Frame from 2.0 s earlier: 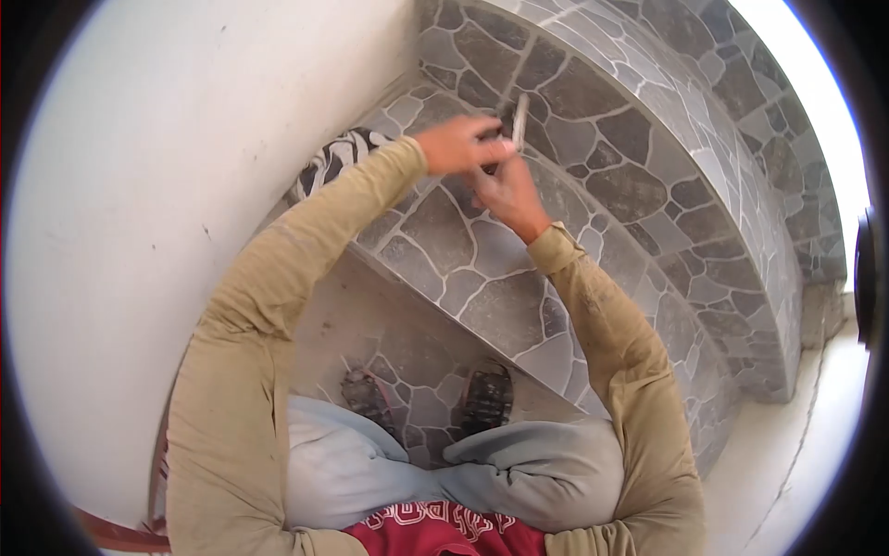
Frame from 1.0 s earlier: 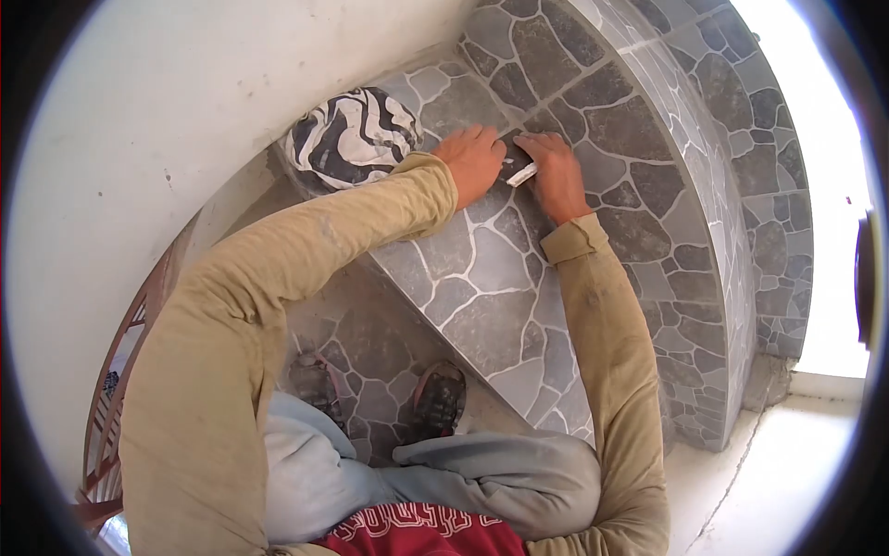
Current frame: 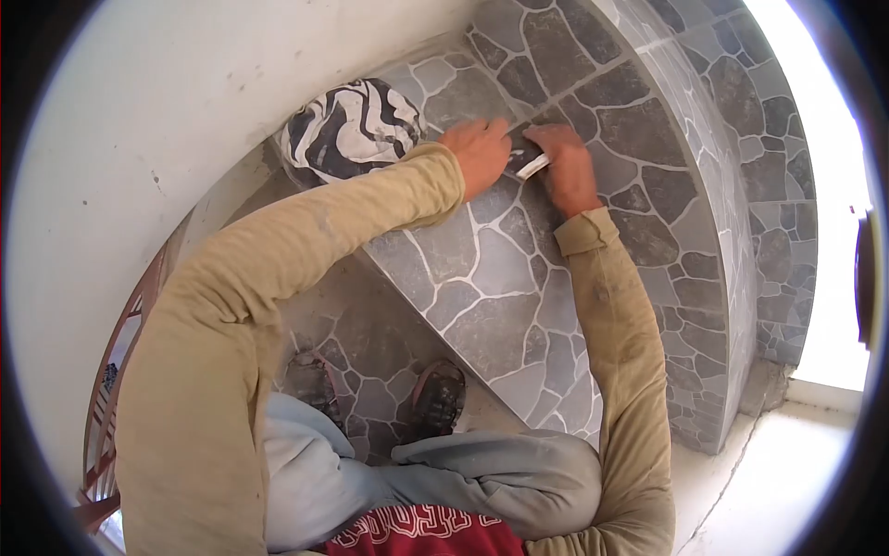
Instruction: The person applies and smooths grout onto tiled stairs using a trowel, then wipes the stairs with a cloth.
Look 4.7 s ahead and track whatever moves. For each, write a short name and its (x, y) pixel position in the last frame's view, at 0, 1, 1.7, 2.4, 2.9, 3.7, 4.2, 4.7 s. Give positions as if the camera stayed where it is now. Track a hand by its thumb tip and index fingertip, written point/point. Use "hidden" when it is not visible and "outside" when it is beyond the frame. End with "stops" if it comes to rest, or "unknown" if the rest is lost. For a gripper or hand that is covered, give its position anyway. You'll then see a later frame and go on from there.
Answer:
flat metal scraper trowel with pale handle: (522, 153) (519, 154) (520, 154) (519, 164) (522, 107) (487, 111) stops
left hand: (493, 159)/(494, 153) (490, 161)/(491, 155) (490, 156)/(491, 151) (484, 157)/(490, 150) (494, 128)/(490, 119) (479, 115)/(455, 110) (479, 119)/(454, 114) (477, 123)/(457, 118)
right hand: (541, 156)/(530, 139) (539, 159)/(531, 140) (537, 158)/(528, 136) (540, 155)/(528, 136) (552, 102)/(538, 84) (512, 81)/(516, 83) (510, 84)/(510, 76) (515, 91)/(515, 85)

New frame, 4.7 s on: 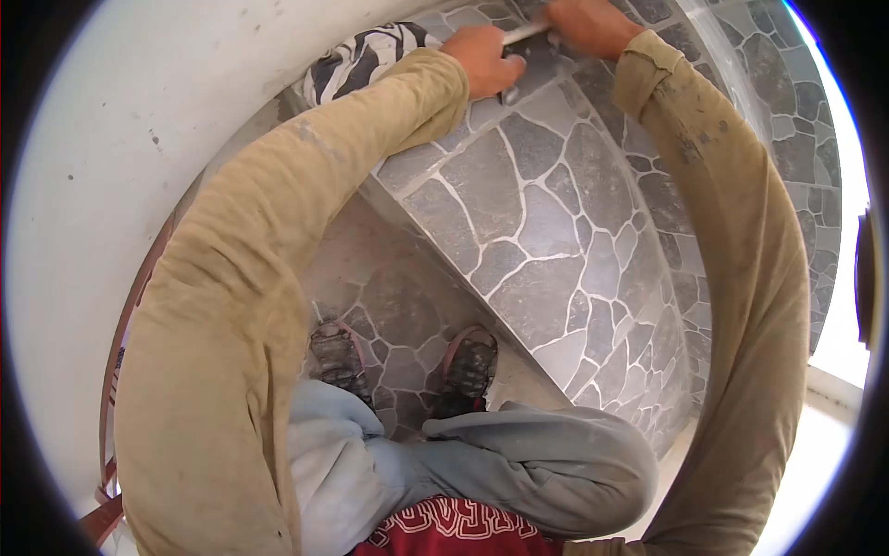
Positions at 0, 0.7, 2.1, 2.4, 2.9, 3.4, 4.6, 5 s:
flat metal scraper trowel with pale handle: (533, 58) (534, 58) (570, 94) (536, 170) (503, 166) (497, 172) (490, 157) (471, 197)
black-and-white zebra-striped cloth: (364, 64) (364, 64) (364, 64) (417, 86) (411, 84) (409, 82) (395, 84) (404, 83)
left hand: (522, 73)/(497, 68) (521, 67)/(497, 67) (530, 35)/(547, 19) (438, 76)/(460, 65) (434, 67)/(451, 58) (435, 64)/(448, 57) (447, 37)/(454, 32) (414, 69)/(424, 53)
right hand: (557, 44)/(557, 38) (558, 46)/(549, 33) (595, 138)/(585, 118) (565, 188)/(546, 160) (523, 173)/(503, 145) (516, 181)/(497, 151) (507, 180)/(487, 159) (495, 187)/(468, 166)

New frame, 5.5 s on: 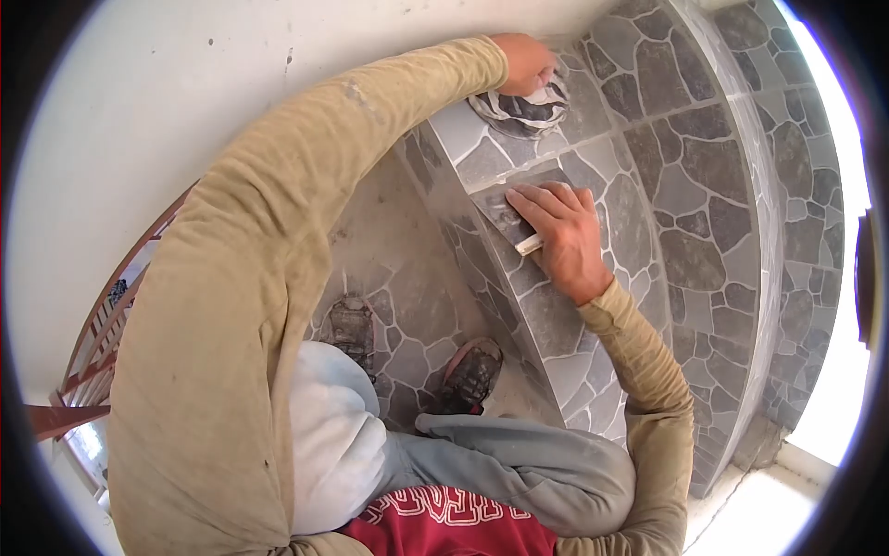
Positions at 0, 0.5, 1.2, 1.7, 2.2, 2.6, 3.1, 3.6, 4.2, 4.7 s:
flat metal scraper trowel with pale handle: (520, 208) (511, 209) (498, 210) (517, 206) (532, 189) (525, 197) (604, 151) (562, 128) (555, 125) (542, 141)
black-and-white zebra-striped cloth: (521, 97) (517, 91) (517, 91) (517, 91) (517, 91) (517, 91) (546, 88) (566, 84) stops
left hand: (535, 82)/(539, 78) (591, 268)/(614, 257) (497, 273)/(508, 257) (519, 262)/(521, 252) (541, 244)/(539, 235) (542, 243)/(536, 234) (515, 93)/(527, 85) (545, 141)/(525, 127) (557, 136)/(534, 123) (552, 146)/(523, 129)
right hand: (535, 216)/(521, 183) (525, 240)/(516, 211) (505, 234)/(494, 201) (523, 217)/(511, 187) (533, 210)/(524, 181) (535, 208)/(527, 185) (627, 165)/(626, 144) (592, 129)/(589, 101) (585, 127)/(580, 91) (583, 133)/(575, 100)

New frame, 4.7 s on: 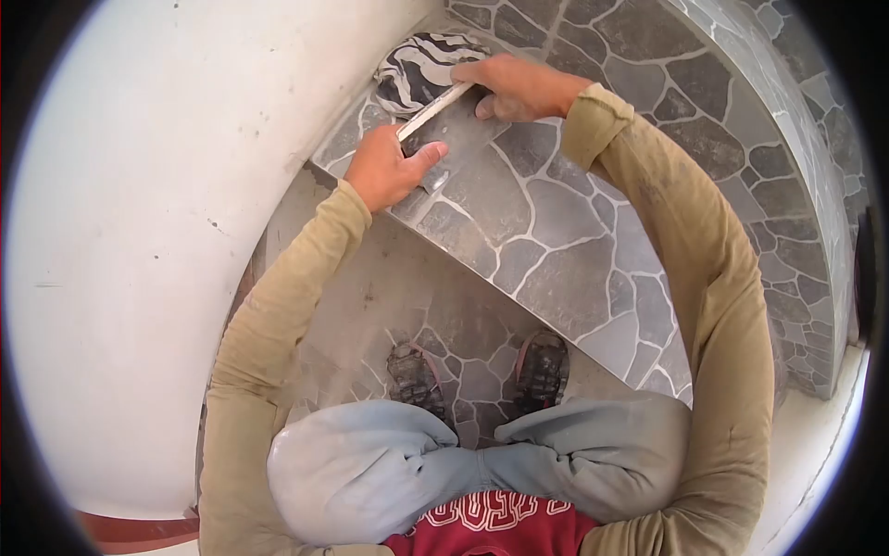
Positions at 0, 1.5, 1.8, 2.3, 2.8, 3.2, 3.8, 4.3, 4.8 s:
flat metal scraper trowel with pale handle: (450, 136) (435, 134) (432, 135) (411, 178) (407, 172) (423, 201) (563, 66) (610, 36) outside
black-and-white zebra-striped cloth: (428, 72) (428, 72) (428, 72) (428, 72) (428, 72) (428, 72) (430, 73) (499, 55) (647, 167)
left hand: (451, 140)/(427, 138) (434, 155)/(406, 164) (425, 156)/(393, 166) (409, 180)/(387, 185) (403, 188)/(377, 190) (408, 216)/(395, 203) (426, 102)/(413, 53) (505, 79)/(511, 59) (623, 170)/(656, 182)
right hand: (488, 98)/(458, 74) (466, 109)/(437, 87) (464, 109)/(435, 79) (447, 131)/(418, 108) (441, 141)/(413, 113) (464, 181)/(446, 159) (576, 86)/(571, 75) (631, 57)/(631, 48) outside

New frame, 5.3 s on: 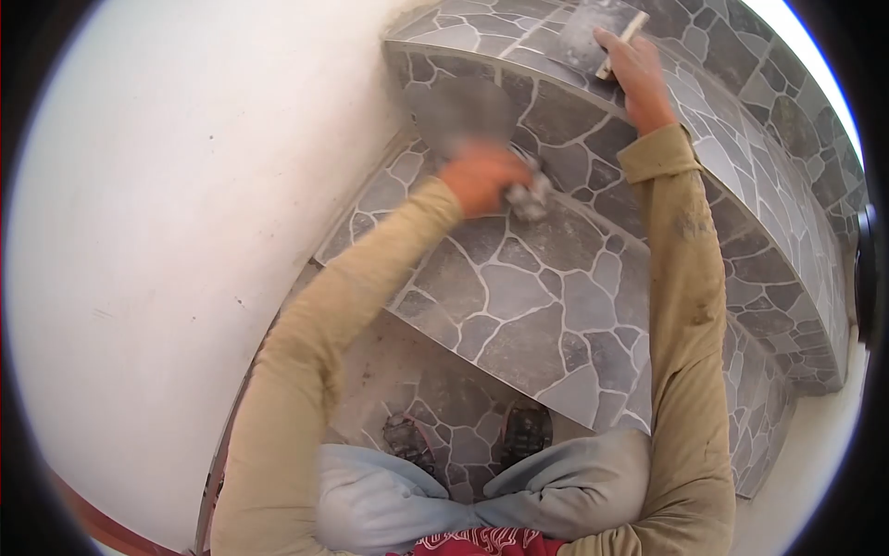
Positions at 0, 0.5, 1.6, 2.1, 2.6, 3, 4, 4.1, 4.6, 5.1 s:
flat metal scraper trowel with pale handle: (597, 39) (599, 40) (592, 59) (599, 71) (584, 36) (584, 38) (559, 365) (562, 367) (565, 355) (562, 358)
black-and-white zebra-striped cloth: (520, 186) (453, 160) (418, 264) (534, 202) (313, 381) (295, 359) (381, 418) (384, 420) (341, 418) (322, 449)
left hand: (494, 182)/(522, 176) (428, 163)/(456, 151) (391, 289)/(428, 276) (495, 197)/(532, 194) (317, 386)/(336, 384) (276, 357)/(302, 339) (361, 416)/(369, 409) (365, 416)/(371, 411) (331, 425)/(331, 408) (319, 455)/(310, 439)
right hand: (599, 30)/(601, 51) (598, 31)/(600, 50) (610, 40)/(611, 64) (606, 42)/(608, 50) (582, 29)/(589, 48) (594, 51)/(580, 29) (564, 361)/(565, 359) (565, 368)/(564, 376) (570, 362)/(568, 382) (559, 366)/(561, 373)

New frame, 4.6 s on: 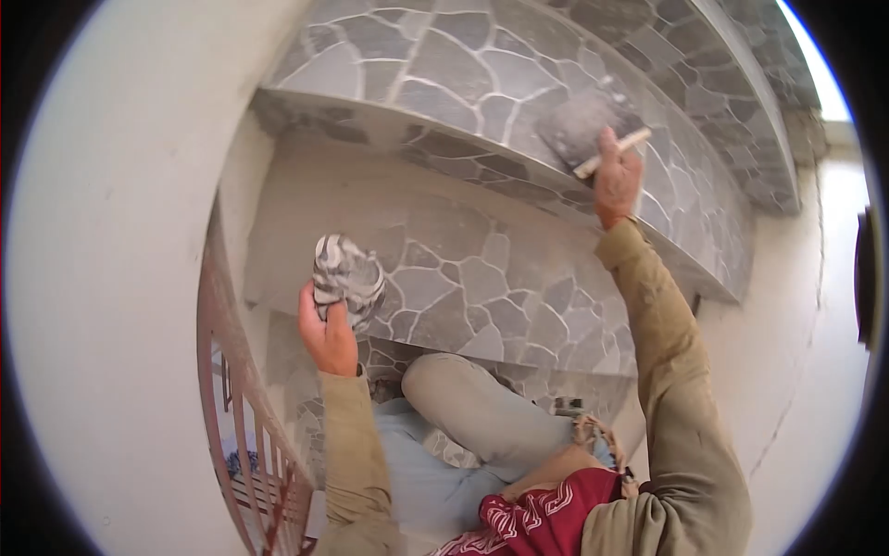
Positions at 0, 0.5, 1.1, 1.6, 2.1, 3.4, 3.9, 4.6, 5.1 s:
flat metal scraper trowel with pale handle: (593, 128) (596, 127) (597, 119) (601, 115) (530, 215) (346, 208) (376, 208) (316, 157) (292, 154)
black-and-white zebra-striped cloth: (347, 281) (336, 335) (223, 348) (216, 310) (209, 304) (213, 308) (217, 309) (216, 316) (222, 303)
left hand: (337, 298)/(327, 276) (335, 350)/(315, 333) (219, 359)/(200, 351) (198, 311)/(176, 305) (190, 308)/(168, 303) (194, 310)/(176, 305) (192, 308)/(170, 302) (193, 311)/(176, 303) (199, 313)/(187, 305)
right hand: (605, 131)/(599, 159) (600, 132)/(590, 150) (594, 132)/(589, 142) (597, 131)/(594, 146) (549, 229)/(544, 215) (367, 205)/(368, 197) (389, 217)/(396, 206) (332, 163)/(332, 155) (301, 159)/(301, 146)

